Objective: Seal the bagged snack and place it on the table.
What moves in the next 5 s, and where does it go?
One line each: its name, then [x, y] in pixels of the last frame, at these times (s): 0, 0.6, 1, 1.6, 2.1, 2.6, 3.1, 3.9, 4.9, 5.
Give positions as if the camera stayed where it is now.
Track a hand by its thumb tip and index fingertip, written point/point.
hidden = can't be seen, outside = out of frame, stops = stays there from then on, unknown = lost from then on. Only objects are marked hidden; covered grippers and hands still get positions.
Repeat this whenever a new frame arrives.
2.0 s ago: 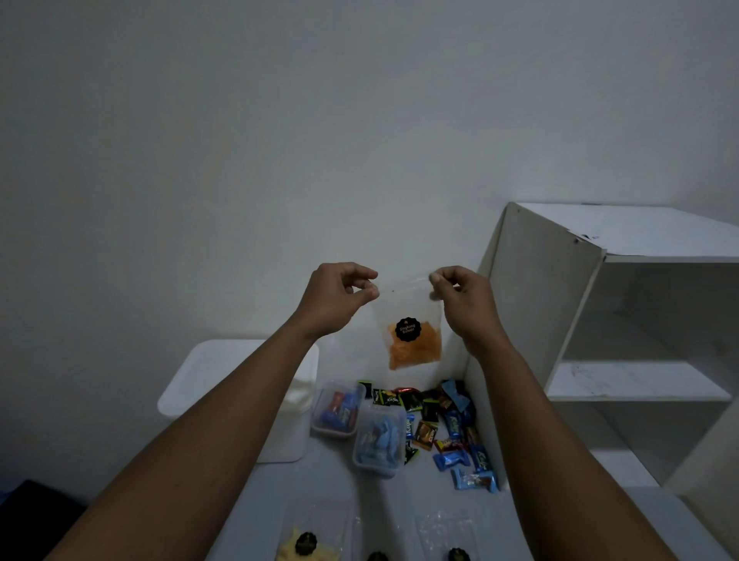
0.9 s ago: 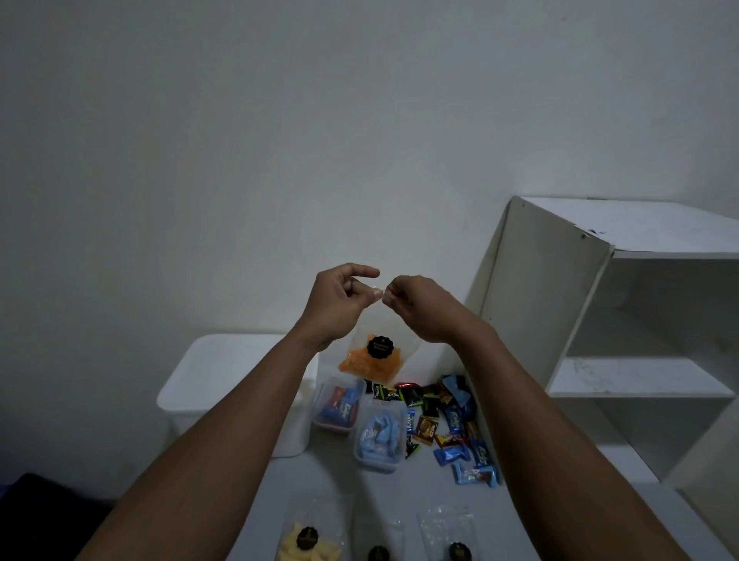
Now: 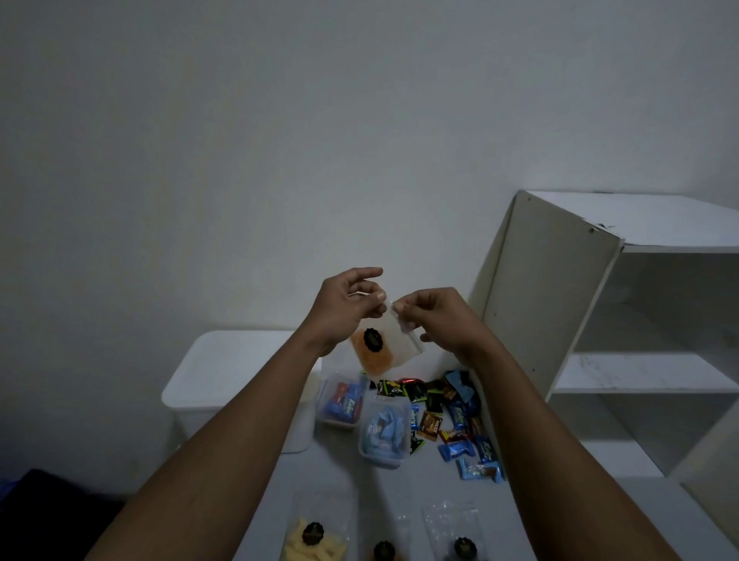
clear bag of orange snacks: [379, 340] [391, 345] [405, 335] [395, 338] [387, 356] [383, 352] [428, 388] [526, 543] outside outside
left hand: [382, 296]/[380, 273] [398, 325]/[397, 312] [396, 322]/[397, 317] [394, 310]/[396, 310] [393, 308]/[394, 314] [375, 309]/[376, 293] [418, 371]/[409, 357] outside/[500, 517] [442, 473]/[421, 448] [408, 450]/[386, 426]
right hand: [398, 303]/[394, 313] [406, 306]/[396, 312] [406, 305]/[401, 303] [405, 318]/[400, 305] [404, 311]/[395, 323] [402, 311]/[393, 324] [459, 350]/[472, 340] outside/[539, 539] [458, 465]/[453, 435] [430, 446]/[425, 415]

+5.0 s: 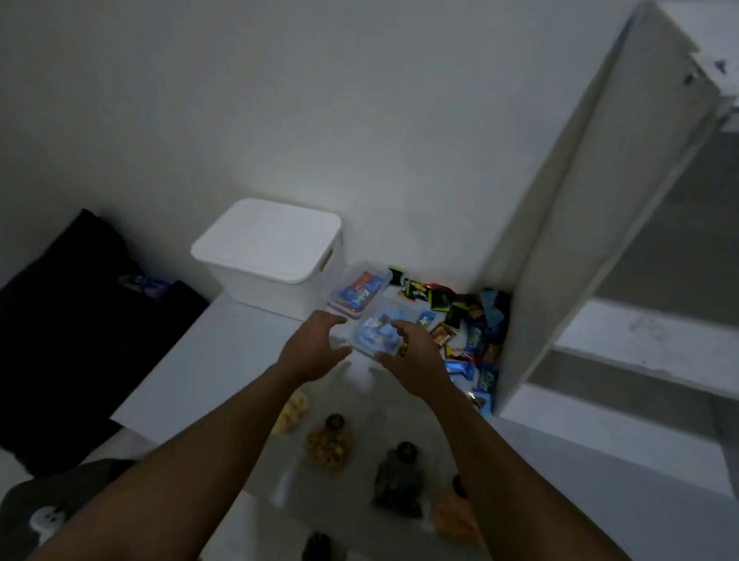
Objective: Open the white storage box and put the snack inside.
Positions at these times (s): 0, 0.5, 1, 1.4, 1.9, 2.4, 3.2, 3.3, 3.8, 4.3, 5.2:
white storage box lid: [269, 238] [269, 238] [275, 244] [269, 238] [260, 219] [269, 225] [234, 223] [225, 236] [177, 343] [211, 358] [209, 357]
left hand: [352, 351]/[344, 323] [283, 282]/[277, 246] [286, 281]/[293, 252] [282, 264]/[286, 243] [261, 237]/[268, 216] [220, 246]/[215, 220] [188, 272]/[168, 222] [178, 287]/[157, 235] [123, 399]/[117, 343] [155, 396]/[163, 343] [166, 385]/[174, 349]
right hand: [376, 355]/[390, 325] [291, 297]/[322, 269] [282, 285]/[313, 264] [288, 288]/[314, 267] [302, 232]/[311, 227] [259, 239]/[283, 221] [218, 277]/[266, 229] [210, 294]/[257, 245] [164, 404]/[206, 355] [195, 414]/[253, 376] [221, 392]/[251, 383]

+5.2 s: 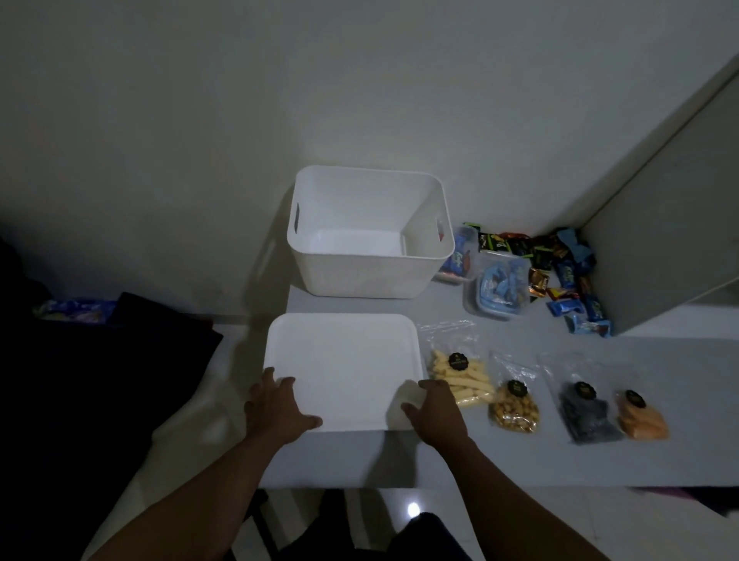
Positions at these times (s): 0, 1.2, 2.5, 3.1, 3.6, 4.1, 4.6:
clear bag of yellow sticks: [460, 369] hidden [411, 177] [395, 208] [408, 224] [416, 224] [405, 226]
clear bag of brown nuts: [515, 397] [515, 397] [442, 170] [404, 214] hidden hidden hidden
white storage box lid: [343, 371] [364, 361] stops
left hand: [326, 420]/[291, 377] [488, 373]/[483, 323] [404, 140]/[404, 128] [386, 207]/[386, 205] [422, 239]/[408, 219] [406, 227]/[408, 210] [526, 234]/[512, 215]
right hand: [403, 404]/[421, 383] [523, 385]/[527, 352] [443, 147]/[446, 131] [412, 206]/[407, 204] [415, 190]/[419, 202] [440, 201]/[433, 196] [544, 244]/[546, 229]

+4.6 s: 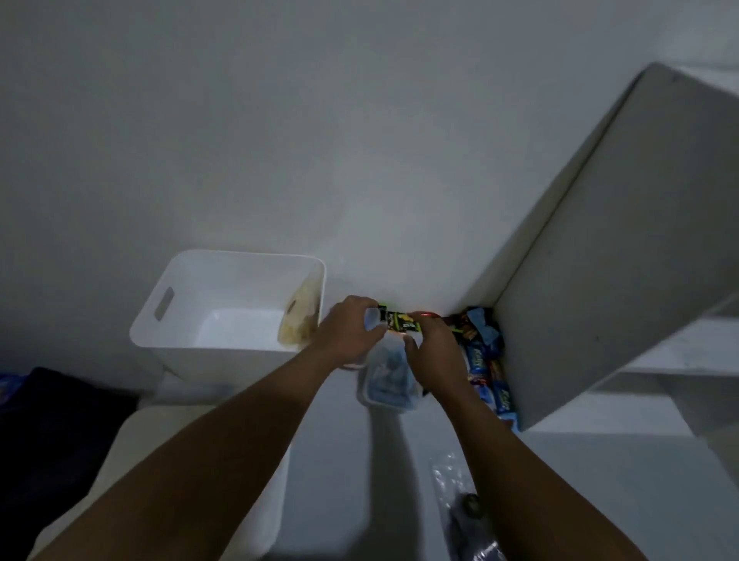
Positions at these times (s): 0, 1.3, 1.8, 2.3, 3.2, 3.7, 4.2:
clear bag of orange snacks: hidden [526, 509] [457, 330] [281, 253] [265, 323] [283, 340] hidden
clear bag of dark snacks: [468, 515] [466, 494] [396, 341] [254, 264] [244, 325] [261, 341] [281, 344]
left hand: [383, 327]/[375, 305] outside/[481, 505] [401, 355]/[383, 313] [257, 256]/[234, 234] [246, 303]/[242, 314] [275, 318]/[274, 330] [287, 324]/[296, 298]
right hand: [407, 336]/[414, 319] [535, 515]/[537, 476] [455, 337]/[471, 294] [288, 247]/[299, 214] [277, 309]/[279, 318] [284, 327]/[299, 323] [298, 319]/[305, 307]

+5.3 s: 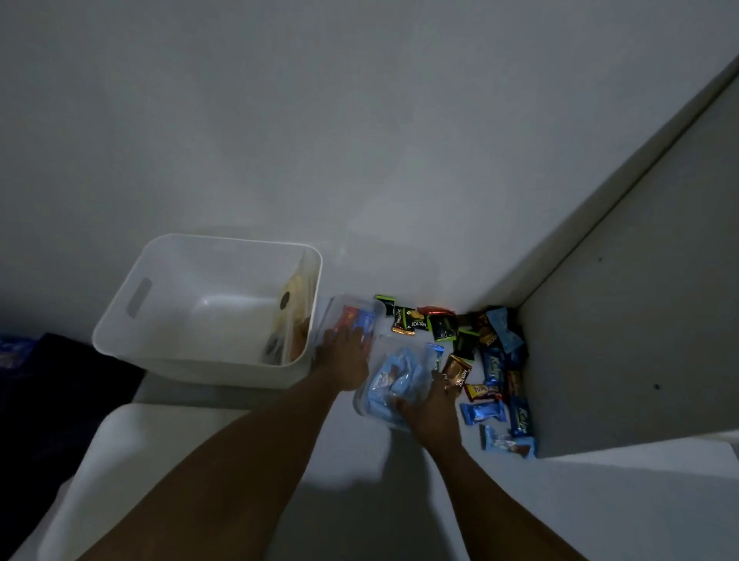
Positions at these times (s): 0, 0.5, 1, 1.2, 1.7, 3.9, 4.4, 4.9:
clear container of light blue packets: [395, 382] [411, 384] [402, 387] [366, 405] [356, 416] [219, 324] [198, 325] [193, 326]
clear container of red and blue packets: [351, 325] [355, 369] [358, 423] [360, 449] [358, 450] hidden hidden hidden
left hand: [366, 354]/[359, 330] [357, 413]/[352, 396] [364, 459]/[348, 427] [322, 440]/[315, 404] [356, 467]/[323, 395] [183, 353]/[186, 292] [162, 298]/[143, 259] [197, 281]/[189, 243]
right hand: [389, 399]/[425, 375] [422, 412]/[439, 377] [431, 416]/[439, 383] [393, 425]/[401, 389] [376, 431]/[392, 393] [204, 358]/[232, 299] [169, 340]/[190, 294] [225, 297]/[255, 263]

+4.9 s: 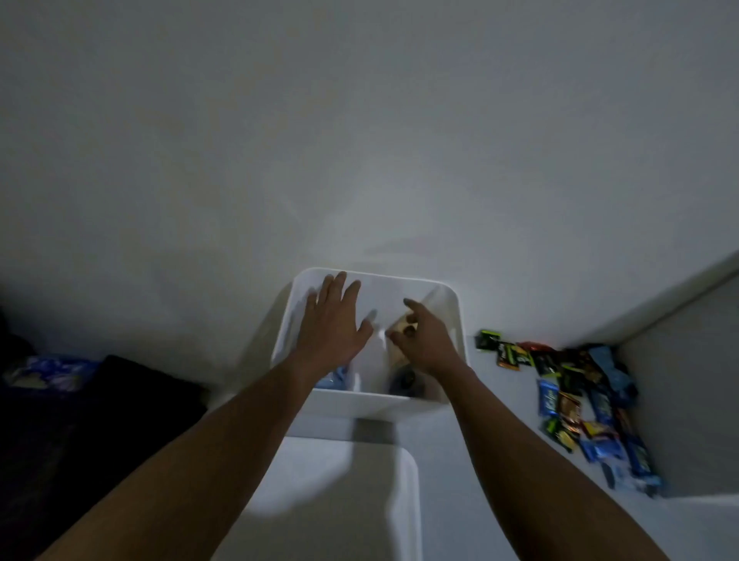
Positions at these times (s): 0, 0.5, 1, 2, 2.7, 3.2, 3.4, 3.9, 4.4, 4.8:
handful of mostly black and green candy packets: [559, 405] [559, 405] [559, 405] [541, 387] [543, 376] [568, 343] [551, 303] [404, 331] [402, 362] hidden
handful of mostly blue candy packets: [614, 453] [614, 453] [614, 453] [572, 407] [581, 400] [619, 361] [617, 319] [452, 278] [398, 306] [382, 325]
left hand: [369, 317]/[355, 279] [573, 399]/[561, 361] [600, 464]/[590, 404] [567, 406]/[548, 384] [548, 388]/[545, 378] [576, 352]/[569, 344] [554, 320]/[554, 300] [422, 345]/[406, 332] [402, 378]/[400, 368] [420, 378]/[406, 358]
right hand: [387, 332]/[407, 299] [593, 397]/[599, 381] [612, 459]/[627, 428] [571, 406]/[574, 387] [576, 400]/[579, 385] [619, 369]/[627, 349] [611, 331]/[622, 309] [440, 290]/[447, 280] [381, 315]/[390, 322] [381, 286]/[388, 309]

